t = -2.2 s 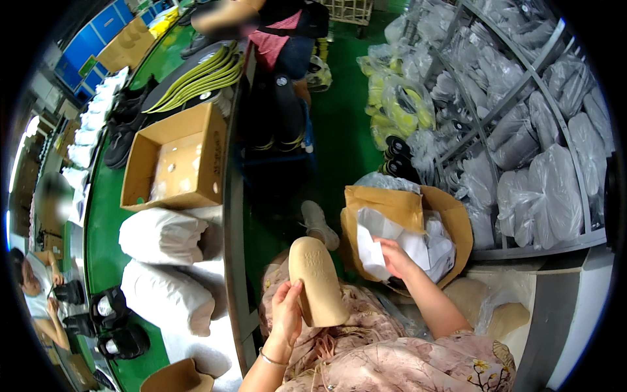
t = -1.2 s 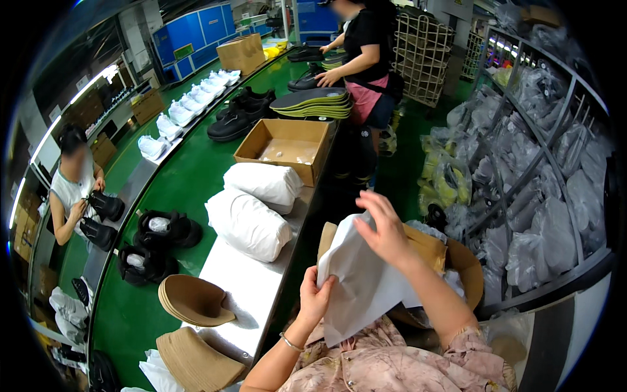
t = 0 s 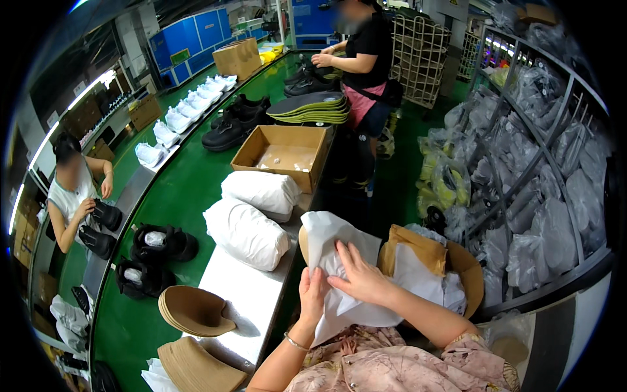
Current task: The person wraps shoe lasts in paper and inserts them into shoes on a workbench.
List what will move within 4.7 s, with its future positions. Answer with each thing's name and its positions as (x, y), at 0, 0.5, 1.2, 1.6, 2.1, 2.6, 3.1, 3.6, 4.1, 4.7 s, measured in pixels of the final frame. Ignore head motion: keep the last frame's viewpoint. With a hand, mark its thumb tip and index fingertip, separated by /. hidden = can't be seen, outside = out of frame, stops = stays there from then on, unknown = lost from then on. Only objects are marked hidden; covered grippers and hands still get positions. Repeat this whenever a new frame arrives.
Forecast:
tan cardboard shoe last: (304, 243) (305, 236) (318, 221) hidden hidden hidden hidden hidden hidden hidden
white wrapping paper sheet: (341, 269) (342, 275) (347, 268) (358, 231) (356, 241) (354, 239) (343, 252) (314, 229) (296, 232) (280, 228)
left hand: (317, 268)/(323, 268) (311, 265)/(326, 266) (325, 256)/(339, 249) (361, 277)/(341, 253) (341, 259)/(348, 253) (327, 262)/(340, 235) (354, 284)/(361, 247) (337, 261)/(335, 229) (299, 250)/(315, 220) (289, 268)/(306, 225)
right hand: (331, 281)/(344, 243) (335, 274)/(345, 223) (346, 272)/(354, 211) (357, 249)/(383, 189) (391, 225)/(371, 222) (397, 223)/(370, 221) (365, 216)/(344, 214) (363, 273)/(361, 231) (367, 262)/(373, 231) (350, 246)/(342, 224)

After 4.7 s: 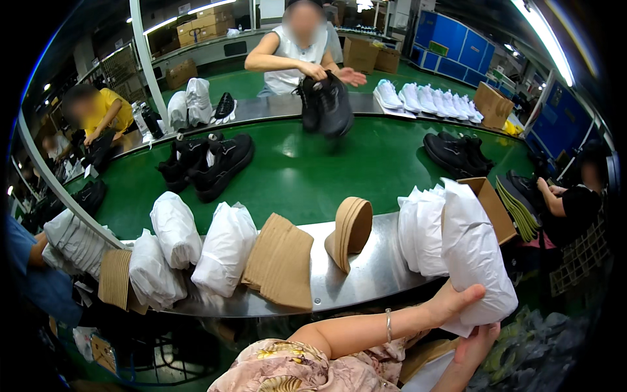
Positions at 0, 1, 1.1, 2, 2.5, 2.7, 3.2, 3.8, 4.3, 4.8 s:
white wrapping paper sheet: (475, 260) (490, 258) (498, 264) (481, 270) (471, 281) (468, 293) (476, 283) (484, 256) (492, 232) (478, 207)
left hand: (481, 289)/(488, 276) (483, 291)/(480, 275) (486, 293)/(484, 272) (460, 297)/(468, 295) (450, 231)/(449, 238) (449, 240)/(449, 245) (458, 223)/(464, 227) (474, 206)/(482, 217) (478, 181)/(482, 190) (449, 195)/(439, 183)
right hand: (486, 314)/(488, 297) (473, 303)/(489, 287) (483, 305)/(492, 290) (467, 303)/(476, 297) (448, 322)/(488, 317) (444, 332)/(482, 323) (459, 318)/(488, 311) (470, 289)/(494, 281) (490, 257)/(504, 254) (474, 228)/(495, 226)

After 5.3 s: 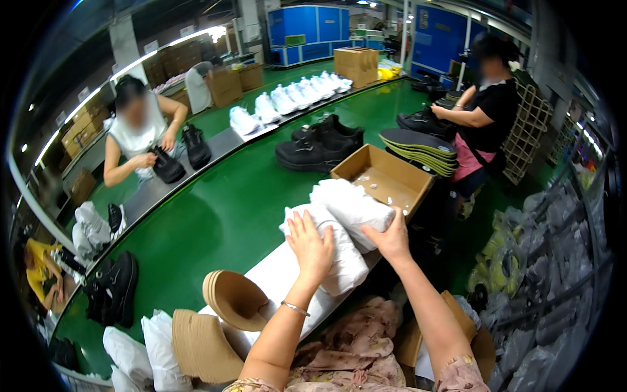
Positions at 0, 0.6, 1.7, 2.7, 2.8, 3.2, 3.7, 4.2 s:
left hand: (328, 229)/(305, 212) (216, 269)/(194, 257) unknown
right hand: (365, 228)/(392, 207) (387, 284)/(390, 273) unknown

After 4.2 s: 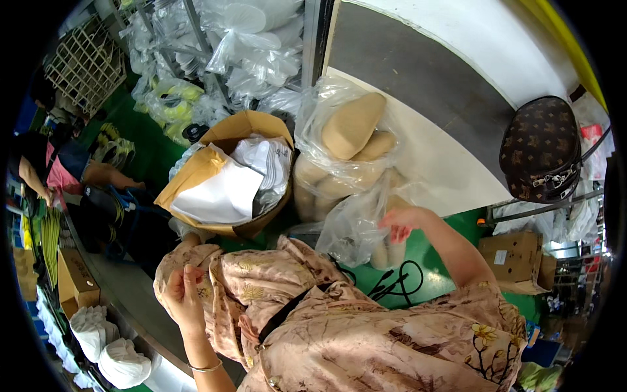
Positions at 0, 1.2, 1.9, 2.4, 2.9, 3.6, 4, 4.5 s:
clear plastic bag: (353, 227) (359, 230) (368, 227) (373, 222) (325, 249) hidden hidden hidden
stack of tan cardboard shoe lasts: hidden (391, 190) (397, 201) (401, 183) (368, 193) (160, 352) outside (166, 389)
left hand: (187, 267)/(196, 276) (186, 276)/(195, 284) (183, 277)/(192, 285) (185, 274)/(195, 282) (194, 269)/(202, 271) (169, 386)/(158, 361) outside outside
right hand: (385, 225)/(387, 228) (384, 213)/(402, 198) (397, 213)/(408, 193) (423, 199)/(426, 182) (423, 226)/(393, 165) (148, 298)/(131, 335) outside/(133, 360) (133, 387)/(129, 377)

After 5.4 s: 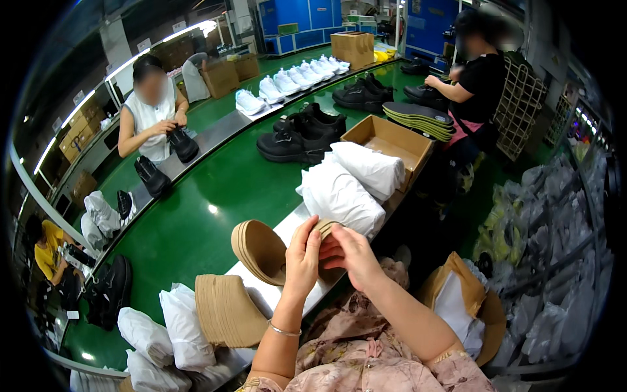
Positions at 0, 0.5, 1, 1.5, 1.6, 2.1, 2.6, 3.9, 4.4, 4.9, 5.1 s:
stack of tan cardboard shoe lasts: (325, 240) (317, 239) (311, 232) (308, 233) stops
tan cardboard shoe last: hidden (333, 257) (379, 280) (412, 283) (424, 296) (415, 290) (402, 284) (407, 259) (394, 255) (393, 249) (389, 237)
white wrapping paper sheet: (453, 306) (453, 306) (453, 306) (453, 306) (453, 306) (453, 306) (442, 324) (443, 295) (418, 308) (408, 298) (408, 285)
left hand: (314, 232)/(316, 219) (301, 227)/(305, 215) (284, 218)/(293, 198) (296, 207)/(277, 192) (295, 204)/(279, 191) (395, 268)/(400, 276) (385, 260)/(391, 267) (391, 261)/(397, 263) (391, 283)/(390, 270) (376, 270)/(385, 274) (375, 260)/(384, 263)
right hand: (335, 231)/(325, 238) (337, 246)/(327, 250) (412, 276)/(395, 271) (448, 270)/(434, 274) (459, 271)/(452, 277) (454, 243)/(448, 249) (442, 288)/(439, 294) (393, 325)/(393, 320) (432, 281)/(432, 277) (406, 256)/(408, 239) (411, 241)/(415, 230)

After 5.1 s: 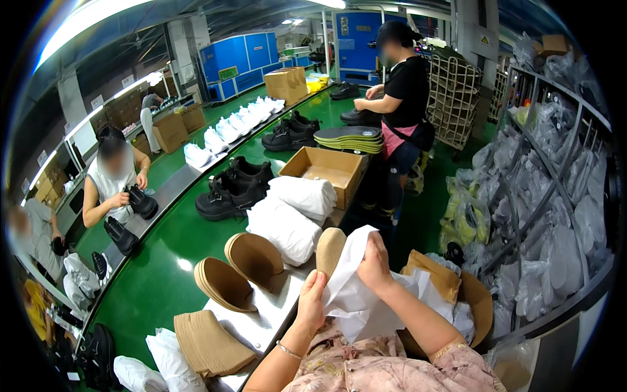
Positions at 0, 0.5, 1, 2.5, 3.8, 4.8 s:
white wrapping paper sheet: (362, 289) (348, 270) (345, 264) (328, 251) (238, 272) (235, 193)
left hand: (322, 273)/(331, 274) (328, 266)/(335, 255) (325, 266)/(332, 253) (378, 248)/(353, 227) (275, 220)/(309, 197) (236, 195)/(258, 184)
right hand: (353, 250)/(355, 239) (326, 255)/(332, 215) (329, 239)/(333, 210) (356, 210)/(390, 160) (333, 197)/(308, 193) (289, 214)/(306, 205)

